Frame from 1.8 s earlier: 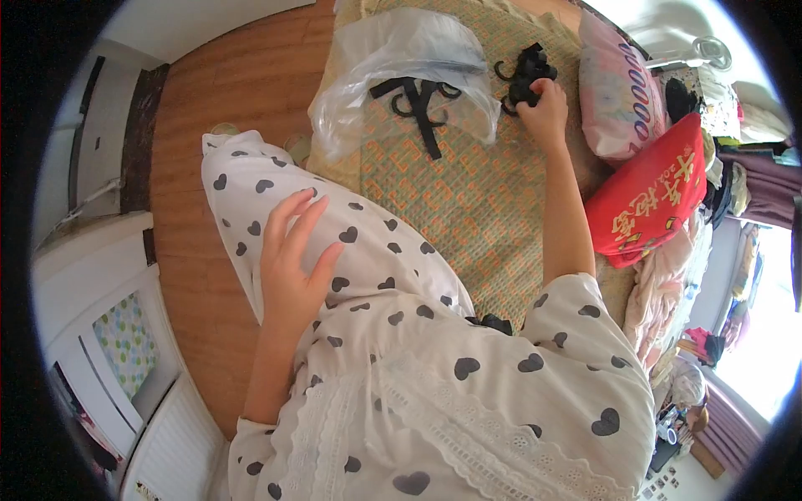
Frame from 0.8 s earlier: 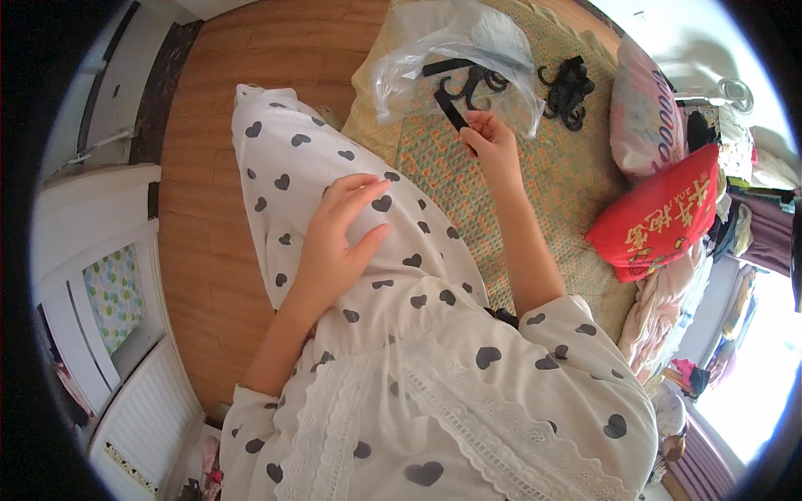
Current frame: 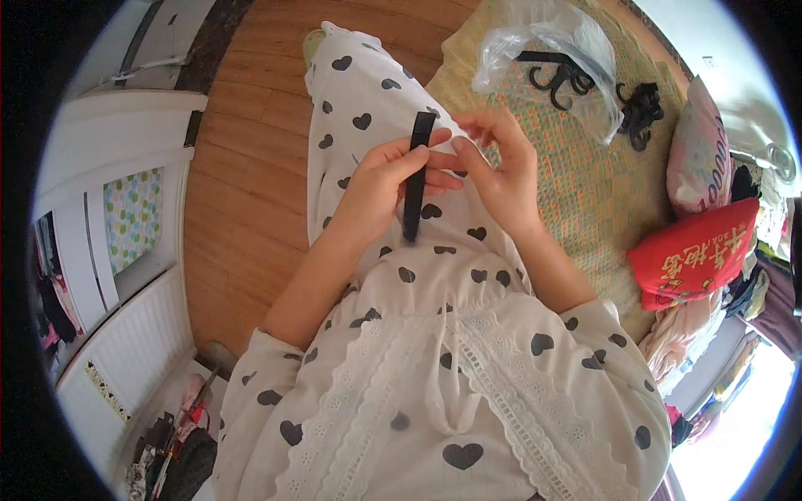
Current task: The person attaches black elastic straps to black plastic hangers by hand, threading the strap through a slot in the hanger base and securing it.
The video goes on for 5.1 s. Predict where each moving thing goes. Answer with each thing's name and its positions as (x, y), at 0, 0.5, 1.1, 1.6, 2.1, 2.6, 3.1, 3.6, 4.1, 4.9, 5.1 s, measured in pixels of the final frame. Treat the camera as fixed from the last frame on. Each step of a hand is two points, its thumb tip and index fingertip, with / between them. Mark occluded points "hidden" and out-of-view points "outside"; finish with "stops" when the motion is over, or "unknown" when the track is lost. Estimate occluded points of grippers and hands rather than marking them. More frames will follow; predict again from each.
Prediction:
black elastic strap: (416, 175) (434, 139) (456, 155) (415, 182) (404, 184) (403, 190) (401, 185) (392, 148) (379, 182) (388, 159) (385, 158)
black plastic double-hook hanger: (558, 80) (558, 80) (558, 80) (558, 80) (557, 77) (588, 83) (467, 147) (453, 154) (452, 154) (465, 154) (466, 156)
left hand: (422, 145)/(446, 139) (426, 155)/(444, 141) (437, 169)/(458, 175) (432, 143)/(451, 148) (415, 137)/(439, 138) (410, 143)/(436, 136) (401, 131)/(425, 125) (393, 139)/(417, 121) (384, 135)/(401, 118) (411, 151)/(417, 147) (408, 153)/(407, 152)
right hand: (459, 144)/(460, 127) (444, 150)/(442, 124) (478, 131)/(465, 144) (518, 94)/(521, 84) (547, 77)/(569, 84) (584, 71)/(580, 73) (455, 153)/(461, 108) (443, 163)/(444, 126) (443, 166)/(443, 130) (455, 164)/(451, 128) (456, 164)/(453, 128)

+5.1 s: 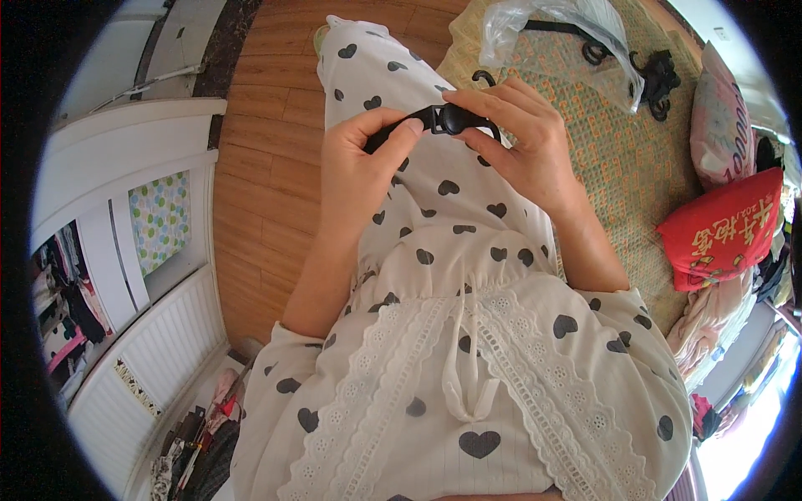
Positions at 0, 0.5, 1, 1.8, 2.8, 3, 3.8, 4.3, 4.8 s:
black elastic strap: (388, 130) (382, 190) (384, 139) (415, 135) (334, 181) (312, 168) (309, 120) (311, 116) (388, 104)
black plastic double-hook hanger: (467, 120) (462, 123) (459, 129) (449, 125) (374, 86) (342, 78) (355, 26) (335, 12) (405, 21)
left hand: (415, 127)/(416, 127) (413, 133)/(423, 139) (415, 142)/(419, 137) (410, 134)/(425, 140) (341, 119)/(341, 102) (317, 113)/(318, 96) (315, 66)/(318, 52) (315, 52)/(320, 36) (402, 54)/(408, 32)
right hand: (465, 134)/(456, 97) (462, 141)/(448, 103) (464, 143)/(447, 111) (456, 141)/(439, 109) (444, 181)/(441, 155) (405, 213)/(397, 208) (371, 214)/(372, 210) (407, 225)/(402, 211) (421, 39)/(420, 41)

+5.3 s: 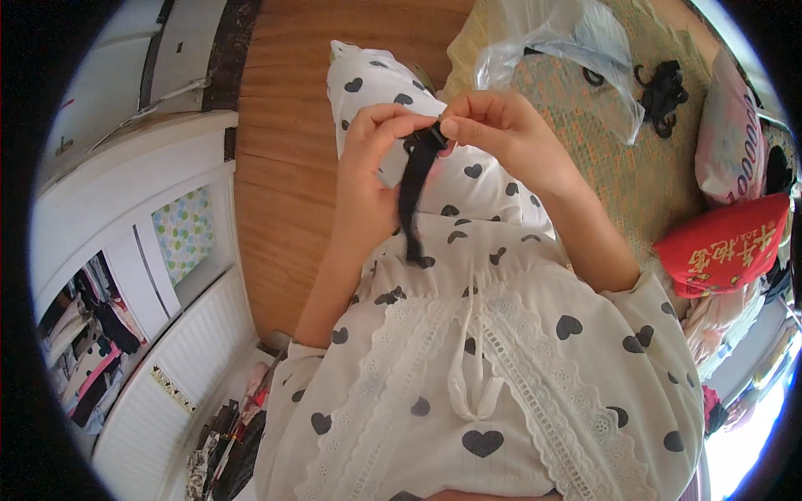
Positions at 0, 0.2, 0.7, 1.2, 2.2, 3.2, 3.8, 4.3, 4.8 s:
black elastic strap: (410, 194) (430, 217) (454, 187) (444, 180) (411, 187) (403, 205) (452, 239) (438, 208) (432, 206)
black plastic double-hook hanger: (424, 139) (418, 156) (450, 179) (445, 184) (428, 214) (432, 189) (474, 204) (423, 190) (423, 190)
left hand: (433, 161)/(433, 128) (422, 158)/(423, 143) (441, 183)/(442, 177) (438, 188)/(439, 175) (402, 182)/(415, 171) (398, 216)/(403, 196) (444, 231)/(451, 221) (435, 208)/(433, 205) (427, 210)/(425, 199)
right hand: (445, 126)/(440, 136) (449, 133)/(447, 139) (460, 100)/(462, 100) (451, 112)/(446, 95) (438, 204)/(440, 203) (445, 218)/(458, 216) (455, 227)/(450, 219) (440, 207)/(451, 192) (439, 202)/(442, 191)

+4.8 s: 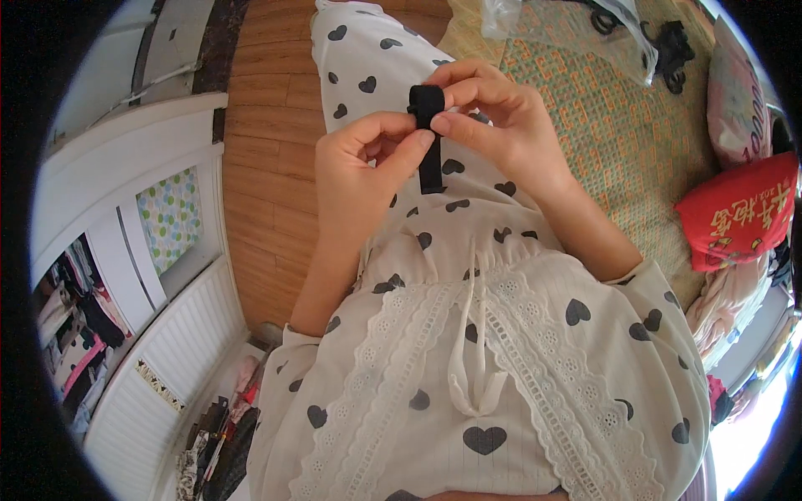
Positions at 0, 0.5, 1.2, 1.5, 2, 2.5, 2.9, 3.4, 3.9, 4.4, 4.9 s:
black elastic strap: (429, 132) (425, 127) (428, 143) (429, 145) (430, 147) (427, 142) (425, 142) (424, 136) (427, 131) (431, 115) (414, 101)
black plastic double-hook hanger: (417, 111) (439, 124) (413, 118) (411, 116) (407, 120) (404, 118) (400, 116) (393, 119) (390, 115) (398, 110) (401, 110)
left hand: (422, 138)/(419, 128) (405, 138)/(407, 115) (414, 149)/(414, 146) (409, 148)/(409, 145) (410, 153)/(408, 152) (410, 156)/(408, 154) (408, 154)/(406, 150) (404, 141)/(387, 152) (400, 140)/(373, 147) (405, 141)/(368, 123) (404, 125)/(359, 109)
right hand: (437, 122)/(440, 111) (441, 107)/(440, 109) (433, 125)/(432, 123) (435, 133)/(432, 126) (436, 137)/(437, 132) (436, 137)/(436, 132) (434, 139)/(434, 130) (433, 140)/(429, 132) (435, 142)/(428, 133) (437, 137)/(425, 128) (425, 136)/(419, 116)

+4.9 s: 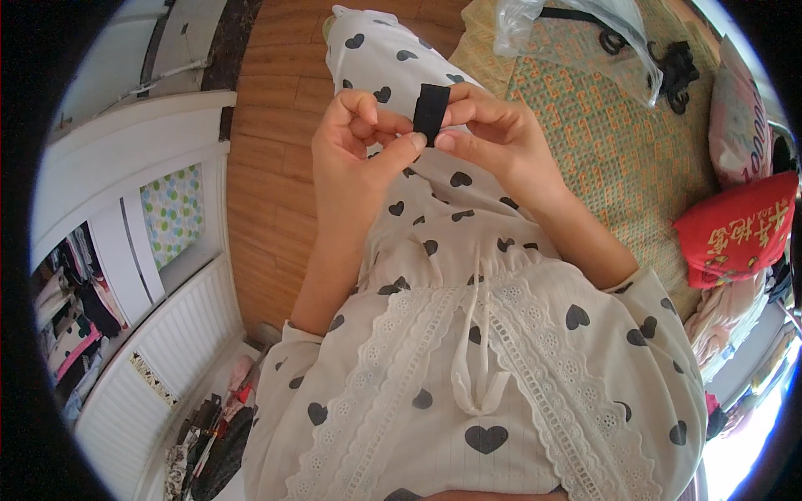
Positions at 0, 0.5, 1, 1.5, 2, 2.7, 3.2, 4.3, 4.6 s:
black elastic strap: (430, 115) (438, 121) (417, 141) (411, 141) (418, 155) (436, 165) (432, 156) (428, 158) (426, 161)
black plastic double-hook hanger: (417, 123) (421, 123) (438, 127) (446, 106) (414, 110) (437, 113) (415, 119) (431, 125) (440, 129)
left hand: (418, 138)/(376, 119) (430, 154)/(416, 132) (418, 160)/(418, 158) (404, 158)/(415, 144) (424, 175)/(411, 160) (434, 186)/(425, 169) (429, 175)/(425, 162) (427, 180)/(424, 168) (422, 189)/(420, 179)
right hand: (438, 149)/(433, 129) (443, 150)/(458, 135) (437, 170)/(443, 160) (446, 170)/(438, 160) (441, 175)/(433, 161) (453, 170)/(455, 156) (456, 170)/(459, 162) (447, 161)/(453, 156) (439, 168)/(447, 167)

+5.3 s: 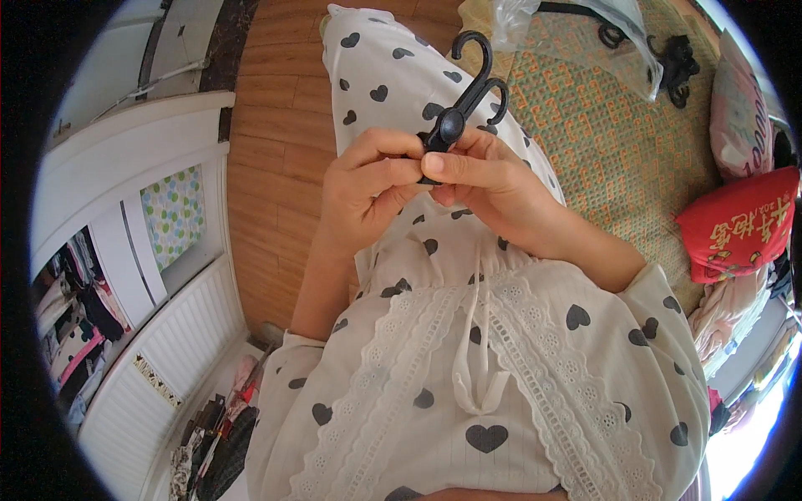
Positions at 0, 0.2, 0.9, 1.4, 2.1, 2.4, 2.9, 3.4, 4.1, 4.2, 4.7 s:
black elastic strap: (429, 169) (416, 156) (411, 132) (406, 129) (418, 149) (489, 123) (705, 85) hidden hidden hidden (727, 58)
black plastic double-hook hanger: (461, 109) (448, 95) (459, 94) (441, 87) (455, 114) (526, 89) (691, 96) hidden hidden hidden (715, 74)
left hand: (428, 180)/(427, 172) (421, 174)/(412, 160) (438, 148)/(409, 159) (382, 106)/(410, 137) (387, 114)/(398, 150) (459, 120)/(490, 137) (455, 131)/(476, 121) (455, 134)/(476, 125) (436, 141)/(453, 130) (439, 142)/(455, 132) (442, 141)/(460, 133)
right hand: (432, 156)/(430, 164) (431, 133)/(430, 157) (433, 131)/(437, 156) (436, 134)/(428, 136) (454, 175)/(456, 164) (501, 156)/(519, 135) (716, 82)/(701, 83) (658, 39)/(690, 34) (699, 48)/(711, 43) (695, 49)/(704, 41) (721, 67)/(731, 57)

